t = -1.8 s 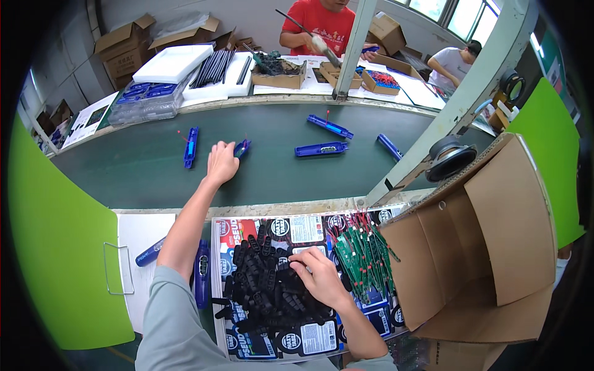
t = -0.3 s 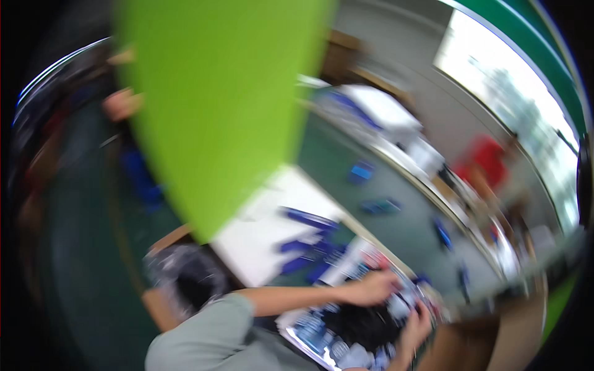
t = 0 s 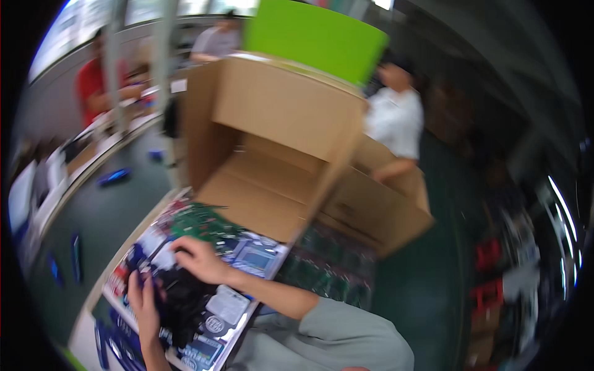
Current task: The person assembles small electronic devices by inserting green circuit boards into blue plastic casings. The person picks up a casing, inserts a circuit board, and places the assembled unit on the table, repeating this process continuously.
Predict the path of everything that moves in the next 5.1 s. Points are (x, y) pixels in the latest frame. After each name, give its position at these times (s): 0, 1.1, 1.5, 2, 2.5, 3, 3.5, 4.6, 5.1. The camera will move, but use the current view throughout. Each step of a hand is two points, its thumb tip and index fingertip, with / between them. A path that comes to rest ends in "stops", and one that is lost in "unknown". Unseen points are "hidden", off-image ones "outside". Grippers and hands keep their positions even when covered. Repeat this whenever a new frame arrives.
blue plastic casing: (141, 264) (159, 239) (165, 244) (166, 238) (165, 235) (184, 236) (151, 251) (111, 254) (110, 286)
black rubber button strip: hidden hidden (167, 241) (167, 241) (162, 244) (156, 248) (151, 251) (112, 252) (111, 283)
left hand: (148, 277)/(150, 273) (159, 260)/(151, 248) (166, 265)/(157, 247) (171, 255)/(168, 245) (164, 248)/(164, 241) (177, 254)/(176, 244) (148, 260)/(143, 248) (112, 259)/(111, 250) (111, 287)/(111, 278)
right hand: (180, 258)/(176, 249) (171, 236)/(166, 226) (177, 239)/(173, 230) (171, 241)/(170, 233) (170, 237)/(174, 227) (183, 242)/(183, 233) (157, 256)/(157, 245) (174, 268)/(169, 261) (173, 247)/(170, 242)

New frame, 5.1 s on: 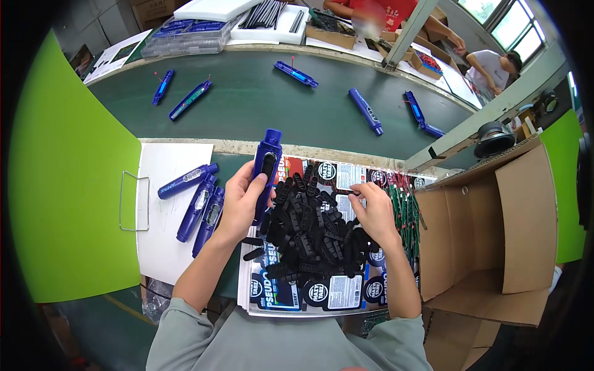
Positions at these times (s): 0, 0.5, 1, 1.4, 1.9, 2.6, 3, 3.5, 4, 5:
blue plastic casing: (265, 173) (296, 186) (321, 186) (309, 184) (315, 194) (313, 202) (326, 204) (329, 212) (338, 209) (242, 104)
black rubber button strip: (267, 168) (298, 178) (308, 173) (317, 170) (324, 176) (316, 188) (330, 189) (333, 193) hidden hidden
green circuit board with red wires: hidden hidden hidden hidden hidden (350, 214) (339, 226) (329, 227) (339, 206) (243, 101)
left hand: (265, 173)/(272, 163) (298, 193)/(304, 173) (318, 204)/(319, 174) (315, 188)/(319, 157) (313, 194)/(318, 166) (313, 206)/(316, 180) (317, 201)/(327, 178) (322, 207)/(333, 181) (330, 211)/(338, 184) (235, 100)/(236, 91)
right hand: (354, 198)/(356, 191) (420, 204)/(420, 200) (419, 197)/(420, 191) (434, 191)/(437, 191) (444, 196)/(455, 179) (376, 185)/(381, 169) (360, 200)/(363, 183) (347, 203)/(347, 189) (345, 194)/(368, 166) (318, 215)/(318, 202)

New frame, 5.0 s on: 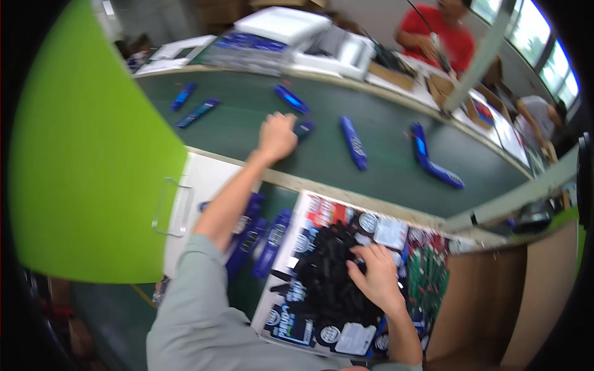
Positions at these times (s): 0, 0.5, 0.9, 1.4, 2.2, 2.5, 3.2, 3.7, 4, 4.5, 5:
blue plastic casing: (297, 135) (236, 137) stops
blue plastic casing: (353, 143) (342, 149) (348, 184) (343, 258) (364, 252) (367, 261) (382, 263) (391, 269) (391, 264) (368, 254) (370, 259)
green circuit board with red wires: (299, 133) (238, 137) stops
black rubber button strip: hidden hidden (352, 260) (378, 255) (395, 260) (376, 253) (376, 260) (387, 261) (387, 257) (368, 246) (374, 252)
left hand: (291, 130)/(293, 120) (352, 138)/(344, 116) (348, 170)/(356, 155) (352, 250)/(375, 235) (361, 233)/(375, 242) (367, 241)/(379, 252) (363, 259)/(371, 249) (372, 264)/(382, 253) (373, 261)/(381, 253) (362, 252)/(370, 242) (368, 259)/(373, 254)
right hand: (352, 264)/(355, 252) (346, 267)/(352, 255) (349, 264)/(350, 252) (386, 250)/(383, 243) (403, 257)/(407, 245) (387, 250)/(393, 243) (379, 257)/(388, 249) (384, 260)/(387, 255) (382, 255)/(385, 251) (448, 267)/(453, 265) (469, 272)/(473, 273)

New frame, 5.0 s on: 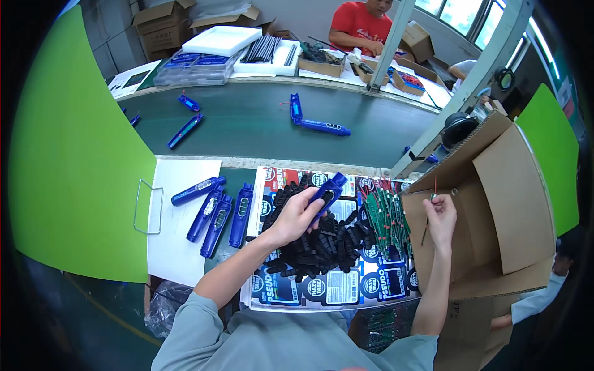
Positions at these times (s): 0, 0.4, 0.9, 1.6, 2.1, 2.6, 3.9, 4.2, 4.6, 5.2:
blue plastic casing: (323, 198) (330, 202) (315, 204) (316, 208) (337, 206) (313, 174) (187, 128) stops
blue plastic casing: (325, 128) (325, 128) (325, 128) (325, 128) (325, 128) (325, 128) (286, 122) (334, 169) (353, 185) (339, 195)
green circuit board with red wires: (428, 221) (402, 198) (312, 212) (310, 214) (337, 201) (315, 170) (188, 127) stops
black rubber button strip: hidden hidden hidden hidden hidden hidden (346, 193) (343, 173) (348, 186) (333, 193)
left hand: (323, 202)/(327, 200) (323, 196)/(333, 194) (321, 196)/(331, 183) (324, 200)/(334, 185) (336, 213)/(342, 189) (310, 183)/(310, 162) (285, 131)/(286, 121) (323, 167)/(331, 170) (341, 193)/(340, 190) (328, 201)/(329, 195)
right hand: (426, 203)/(430, 203) (402, 192)/(406, 182) (352, 202)/(361, 189) (343, 205)/(348, 193) (343, 198)/(361, 180) (351, 197)/(361, 182) (350, 191)/(353, 185) (352, 169)/(354, 165) (354, 184)/(376, 174) (397, 204)/(397, 201)

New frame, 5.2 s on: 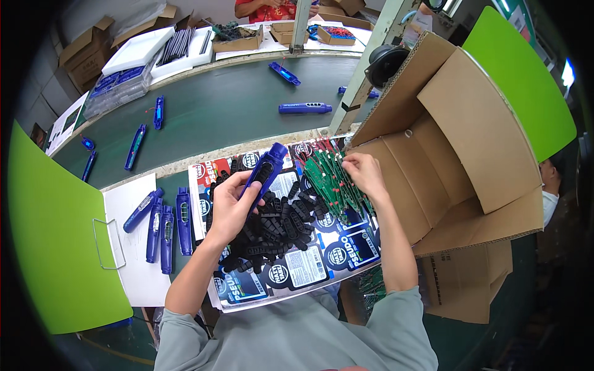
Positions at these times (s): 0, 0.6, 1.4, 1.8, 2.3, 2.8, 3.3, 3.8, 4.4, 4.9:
blue plastic casing: (262, 175) (249, 177) (218, 193) (222, 193) (238, 187) (197, 135) (182, 123) (161, 129) stops
blue plastic casing: (305, 109) (305, 109) (305, 109) (305, 109) (305, 109) (305, 109) (305, 109) (246, 108) (256, 142) (269, 158)
green circuit board with red wires: hidden (327, 171) (211, 204) (215, 202) (236, 183) (193, 131) (183, 119) (162, 127) stops
black rubber button strip: hidden hidden hidden hidden hidden hidden hidden (276, 187) (290, 155) (282, 164)
left hand: (259, 183)/(261, 175) (263, 181)/(266, 168) (251, 175)/(265, 163) (258, 175)/(273, 162) (271, 184)/(274, 164) (209, 141)/(211, 130) (182, 129)/(182, 122) (256, 123)/(256, 109) (266, 166)/(271, 149) (275, 172)/(273, 165)
right hand: (345, 164)/(345, 159) (345, 156)/(348, 142) (275, 174)/(272, 159) (278, 172)/(276, 156) (279, 165)/(297, 137) (287, 183)/(290, 172) (267, 203)/(264, 196) (273, 189)/(275, 181) (299, 152)/(298, 140) (290, 159)/(314, 134)

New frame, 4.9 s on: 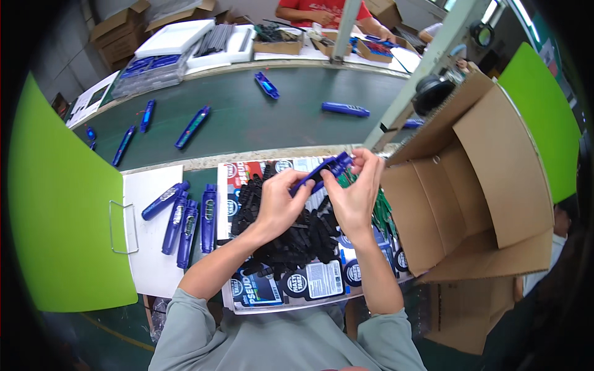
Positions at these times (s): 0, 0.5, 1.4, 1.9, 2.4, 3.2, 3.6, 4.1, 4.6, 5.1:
blue plastic casing: (320, 174) (312, 182) (302, 192) (294, 199) (305, 197) (302, 179) (241, 119) (222, 120) (209, 127) (209, 127)
blue plastic casing: (345, 109) (345, 109) (345, 109) (345, 109) (345, 109) (345, 109) (345, 109) (345, 109) (290, 94) (305, 166)
black rubber button strip: (317, 176) (301, 170) (312, 180) (313, 177) (318, 175) hidden hidden hidden hidden hidden
green circuit board with red wires: hidden hidden (359, 195) (300, 206) (305, 204) (305, 172) (243, 115) (227, 120) (211, 125) (211, 125)
black rubber button strip: hidden hidden hidden hidden hidden hidden hidden (294, 209) (328, 199) (310, 162)
left hand: (309, 183)/(308, 176) (295, 181)/(299, 173) (307, 189)/(312, 183) (296, 184)/(309, 177) (302, 185)/(315, 178) (300, 185)/(304, 172) (237, 123)/(238, 118) (227, 120)/(228, 108) (289, 120)/(290, 108) (300, 172)/(308, 166)
right hand: (326, 172)/(354, 151) (375, 174)/(380, 169) (382, 183)/(383, 167) (323, 191)/(324, 174) (327, 186)/(329, 170) (314, 173)/(327, 152) (314, 201)/(313, 196) (298, 208)/(295, 202) (339, 196)/(336, 188) (319, 159)/(323, 153)

